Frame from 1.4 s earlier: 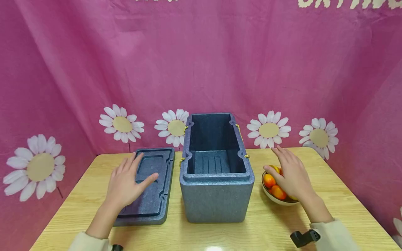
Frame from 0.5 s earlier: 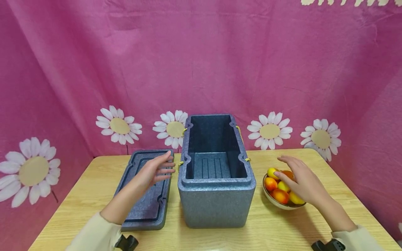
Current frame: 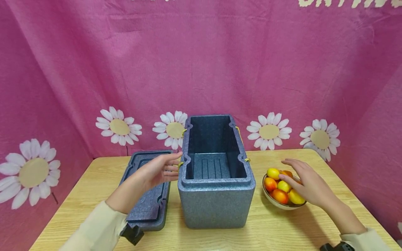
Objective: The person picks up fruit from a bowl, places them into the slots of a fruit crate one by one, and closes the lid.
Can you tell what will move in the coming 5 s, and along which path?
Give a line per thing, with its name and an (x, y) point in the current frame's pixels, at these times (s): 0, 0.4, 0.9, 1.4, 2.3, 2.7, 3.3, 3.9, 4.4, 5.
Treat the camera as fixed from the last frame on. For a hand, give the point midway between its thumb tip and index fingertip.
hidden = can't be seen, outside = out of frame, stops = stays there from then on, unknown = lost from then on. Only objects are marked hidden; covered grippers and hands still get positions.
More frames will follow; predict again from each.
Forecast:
yellow fruit: (296, 197) (296, 197) (296, 197) (296, 197) (296, 196) (296, 197) (293, 186) (279, 164) (267, 146) (246, 135)
right hand: (279, 167) (280, 170) (283, 178) (293, 187) (291, 193) (290, 194) (289, 183) (276, 162) (265, 146) (248, 134)

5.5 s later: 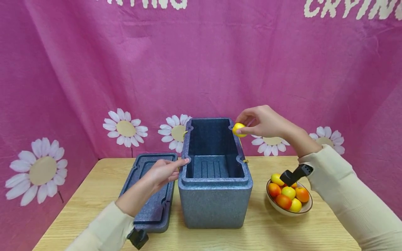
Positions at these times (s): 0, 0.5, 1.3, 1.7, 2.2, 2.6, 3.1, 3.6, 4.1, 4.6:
yellow fruit: (239, 130) (222, 122) (198, 118) (204, 126) (212, 172) stops
right hand: (238, 129) (222, 122) (202, 117) (206, 124) (208, 125) (206, 119) (220, 121) (244, 137) (268, 157) (279, 177)

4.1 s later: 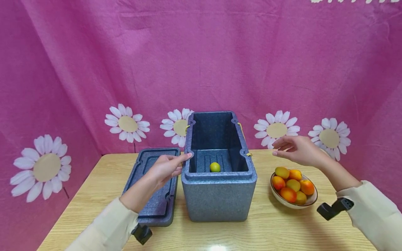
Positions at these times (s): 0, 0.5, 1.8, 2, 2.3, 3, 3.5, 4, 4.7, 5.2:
red-orange fruit: (288, 195) (288, 195) (287, 193) (287, 192) (285, 187) (274, 174) (269, 163) (265, 147) (251, 131) (237, 123)
right hand: (272, 151) (283, 171) (284, 190) (284, 188) (283, 183) (272, 171) (268, 159) (264, 145) (253, 129) (240, 120)

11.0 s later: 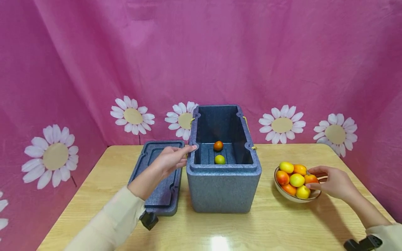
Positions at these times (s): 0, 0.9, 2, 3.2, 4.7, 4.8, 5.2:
orange-yellow fruit: (311, 181) (311, 181) (303, 161) (276, 137) (230, 116) (227, 114) (217, 110)
right hand: (305, 177) (305, 178) (298, 159) (272, 136) (230, 115) (228, 113) (217, 110)

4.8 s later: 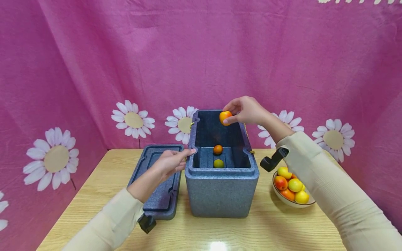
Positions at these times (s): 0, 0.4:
orange-yellow fruit: (225, 118) (216, 114)
right hand: (226, 117) (216, 114)

